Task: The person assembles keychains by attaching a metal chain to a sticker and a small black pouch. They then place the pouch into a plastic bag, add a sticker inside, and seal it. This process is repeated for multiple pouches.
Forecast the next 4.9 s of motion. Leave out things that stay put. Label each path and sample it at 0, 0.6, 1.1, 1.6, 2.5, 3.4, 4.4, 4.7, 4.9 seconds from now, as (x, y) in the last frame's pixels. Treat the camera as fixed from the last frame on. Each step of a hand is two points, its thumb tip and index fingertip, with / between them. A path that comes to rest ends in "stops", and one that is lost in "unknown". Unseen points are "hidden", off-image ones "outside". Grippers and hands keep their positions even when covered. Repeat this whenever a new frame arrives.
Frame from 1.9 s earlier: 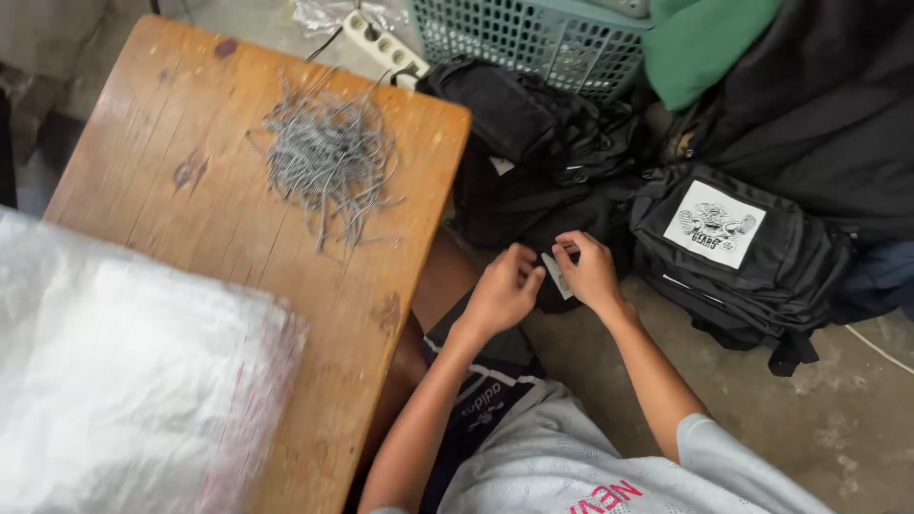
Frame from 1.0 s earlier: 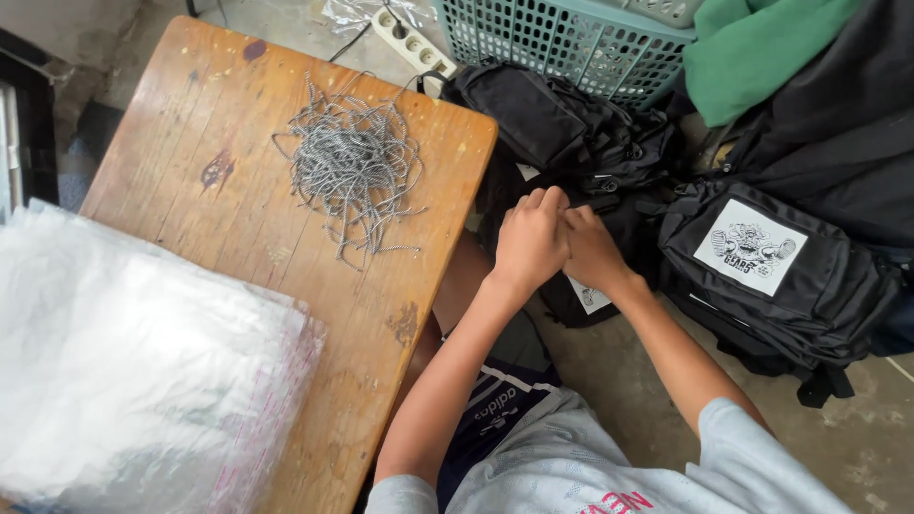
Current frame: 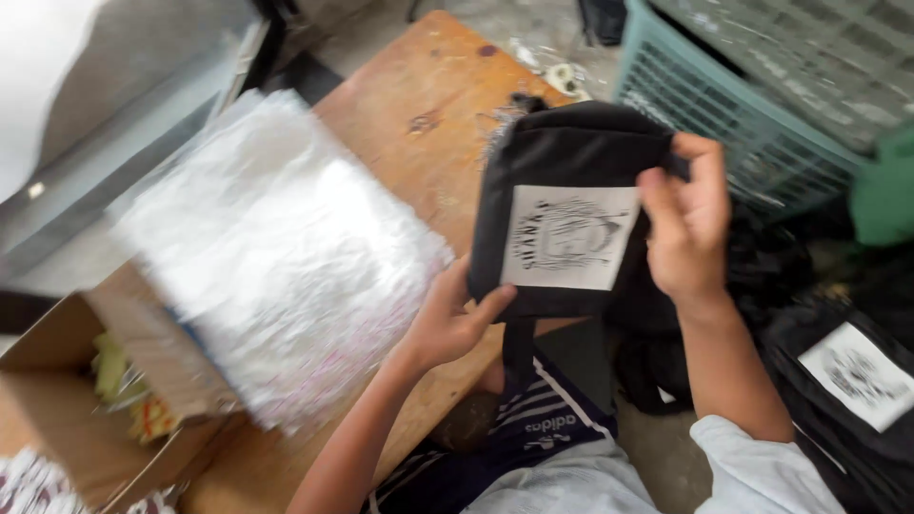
black pouch with Shanks patch: (571, 214) (319, 240) (291, 244) (302, 256) stops
skull and crossbones tag: hidden hidden hidden hidden hidden hidden outside outside (195, 455)
left hand: (511, 286)/(510, 257) (276, 311)/(273, 292) (263, 312)/(230, 305) (315, 320)/(310, 314) (290, 347)/(291, 346) outside outside outside (205, 454)/(227, 442)
right hand: (654, 176)/(668, 151) (287, 165)/(315, 152) (311, 230)/(319, 221) (452, 115)/(452, 120) (478, 46)/(480, 46) outside outside outside (238, 459)/(219, 449)

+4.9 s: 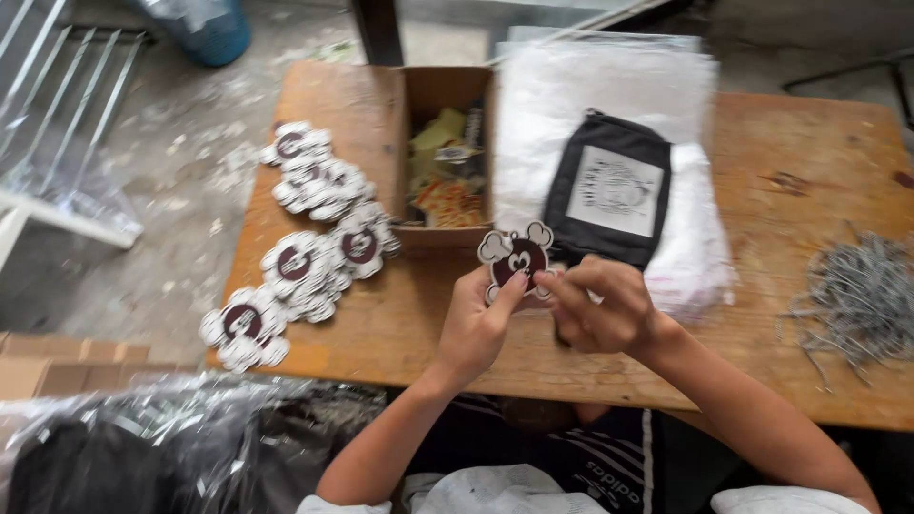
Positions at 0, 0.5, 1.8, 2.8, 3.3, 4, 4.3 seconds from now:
black pouch with Shanks patch: (610, 194) (610, 194) (610, 194) (610, 194) (616, 189) (636, 181) (636, 181)
thin silver chain: hidden (668, 187) (641, 224) (666, 221) (638, 259) (619, 257) (614, 252)
skull and crossbones tag: (518, 266) (621, 209) (610, 237) (632, 254) (670, 272) (629, 298) (633, 296)
left hand: (527, 272)/(541, 278) (615, 219)/(630, 209) (592, 244)/(616, 222) (601, 273)/(634, 241) (597, 263)/(607, 263) (609, 261)/(606, 258) (603, 260)/(600, 248)
right hand: (548, 299)/(538, 278) (686, 192)/(694, 159) (636, 236)/(638, 212) (678, 210)/(676, 208) (650, 258)/(650, 253) (625, 273)/(629, 269) (625, 272)/(626, 267)

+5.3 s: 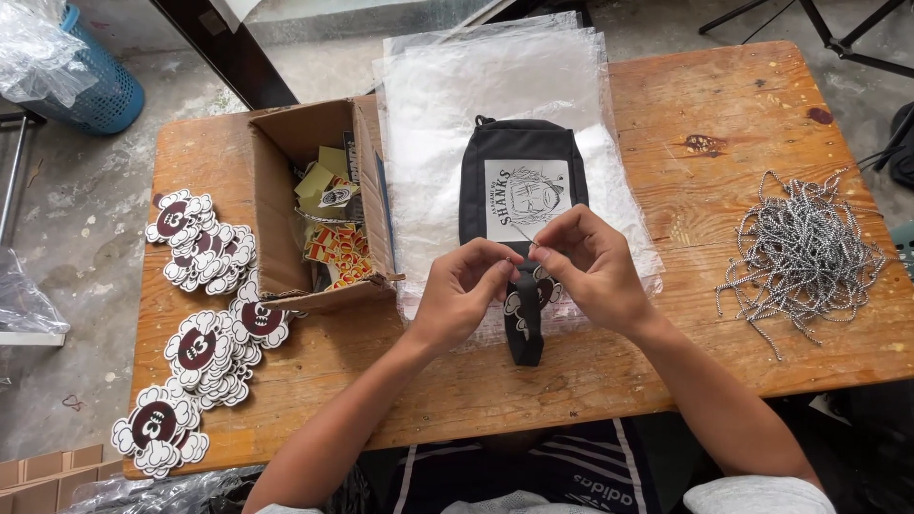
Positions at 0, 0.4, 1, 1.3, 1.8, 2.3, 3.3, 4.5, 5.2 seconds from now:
thin silver chain: (524, 248) (525, 256) (514, 266) (512, 271) (512, 272) (517, 269) (522, 270) (519, 277) (519, 269)
left hand: (509, 263)/(522, 257) (516, 265)/(519, 252) (511, 267)/(492, 258) (512, 272)/(492, 265) (500, 267)/(509, 251) (508, 268)/(512, 267) (513, 271)/(520, 272) (513, 276)/(518, 276) (513, 266)/(519, 266)
right hand: (538, 251)/(537, 237) (535, 247)/(534, 237) (521, 264)/(512, 256) (514, 272)/(511, 262) (519, 264)/(518, 265) (524, 264)/(525, 266) (531, 265)/(528, 264) (523, 270)/(522, 276) (528, 264)/(526, 266)

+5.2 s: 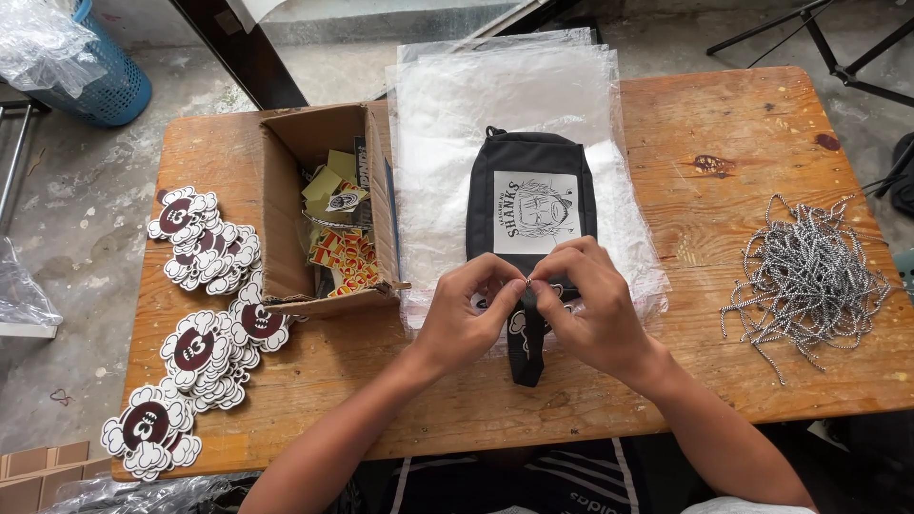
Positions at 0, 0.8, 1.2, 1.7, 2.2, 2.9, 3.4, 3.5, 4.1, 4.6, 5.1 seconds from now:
black pouch with Shanks patch: (531, 207) (531, 207) (531, 207) (524, 225) (541, 230) (560, 260) (654, 348) (643, 366) (668, 382) (652, 364) (591, 251)
thin silver chain: (527, 284) (525, 283) (524, 280) (522, 291) (563, 304) (600, 328) (669, 436) (664, 446) (715, 468) (688, 435) hidden
skull and crossbones tag: (537, 317) (538, 319) (550, 314) (532, 254) (564, 261) (601, 270) (687, 370) (666, 384) (697, 398) (672, 369) (616, 278)
clear plastic bag: (510, 111) (510, 111) (510, 111) (510, 111) (510, 111) (510, 111) (510, 111) (510, 111) (522, 202) (557, 236) (568, 246)
left hand: (521, 281)/(527, 281) (512, 283)/(514, 286) (509, 284)/(507, 278) (488, 272)/(462, 231) (498, 265)/(469, 239) (580, 275)/(559, 285) (620, 365)/(598, 369) (545, 331)/(524, 335) (497, 276)/(495, 284) (590, 312)/(585, 308) (622, 341)/(619, 336)
right hand: (537, 280)/(535, 281) (538, 281)/(529, 280) (554, 301)/(549, 293) (543, 211)/(549, 180) (584, 261)/(601, 262) (649, 286)/(676, 282) (695, 404)/(706, 358) (696, 409)/(692, 372) (743, 424)/(716, 392) (720, 399)/(702, 355) (629, 292)/(613, 273)

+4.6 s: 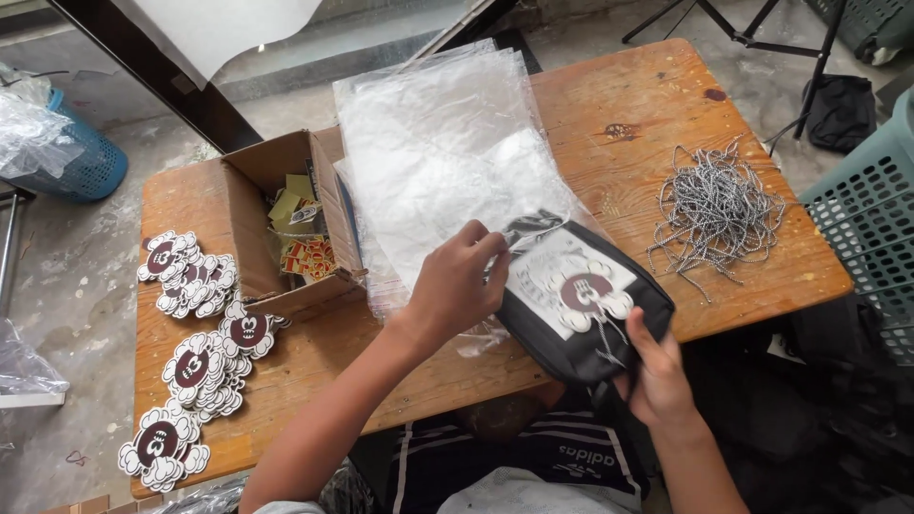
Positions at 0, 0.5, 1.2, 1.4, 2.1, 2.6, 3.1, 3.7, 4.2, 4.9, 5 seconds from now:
black pouch with Shanks patch: (578, 297) (512, 213) (501, 187) (501, 188) (491, 181) stops
thin silver chain: (607, 343) hidden hidden hidden (503, 234) stops
skull and crossbones tag: (587, 293) (530, 229) (501, 186) (499, 184) (494, 198) stops
left hand: (508, 257)/(505, 256) (525, 267)/(523, 264) (498, 329)/(473, 267) (437, 328)/(417, 278) (429, 347)/(411, 322) (490, 291)/(485, 233) (483, 305)/(481, 240) (446, 290)/(448, 254) (335, 306)/(315, 281) (326, 306)/(307, 283) (326, 306)/(308, 284)
right hand: (632, 310)/(621, 283) (548, 240)/(533, 228) (538, 230)/(542, 242) (524, 239)/(556, 233) (508, 329)/(542, 282) (509, 262)/(509, 201) (506, 280)/(505, 212) (472, 245)/(489, 212) (294, 207)/(283, 204) (299, 212)/(303, 209) (288, 219)/(299, 211)

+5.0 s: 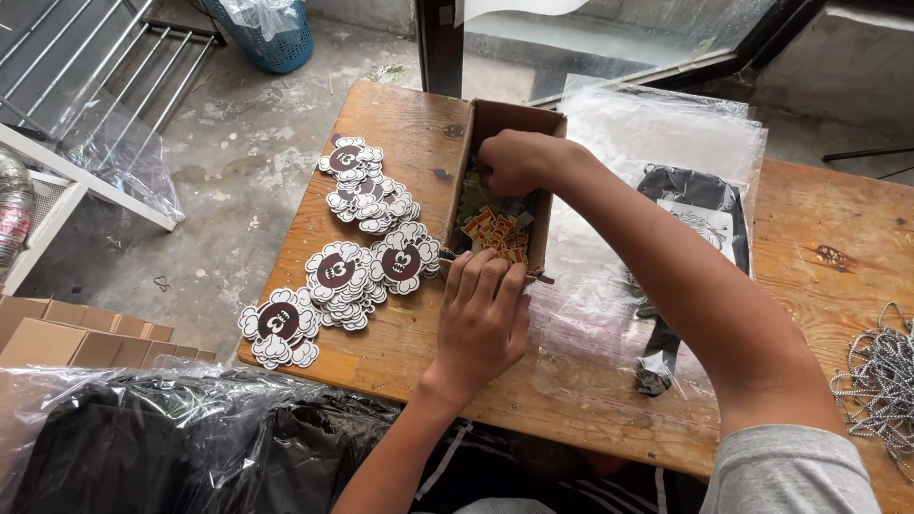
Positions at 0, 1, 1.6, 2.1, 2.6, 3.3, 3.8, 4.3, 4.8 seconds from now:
clear plastic bag: (650, 243) (650, 243) (650, 243) (650, 245) (666, 247) (652, 257) (651, 255) (647, 223) (645, 223)
small yellow-backed sticker: hidden (503, 156) (655, 206) (744, 442) (713, 282) hidden hidden hidden hidden
left hand: (527, 294)/(523, 266) (531, 294)/(528, 264) (599, 335)/(604, 305) (654, 365)/(663, 357) (713, 361)/(718, 361) (569, 377)/(599, 349) (562, 358)/(583, 362) (598, 285)/(596, 277) (601, 284)/(596, 259)
right hand: (491, 185)/(499, 182) (517, 147)/(524, 158) (672, 207)/(672, 201) (781, 471)/(757, 438) (687, 319)/(707, 288) (689, 449)/(739, 406) (767, 403)/(757, 402) (791, 308)/(777, 316) (776, 305)/(772, 305)

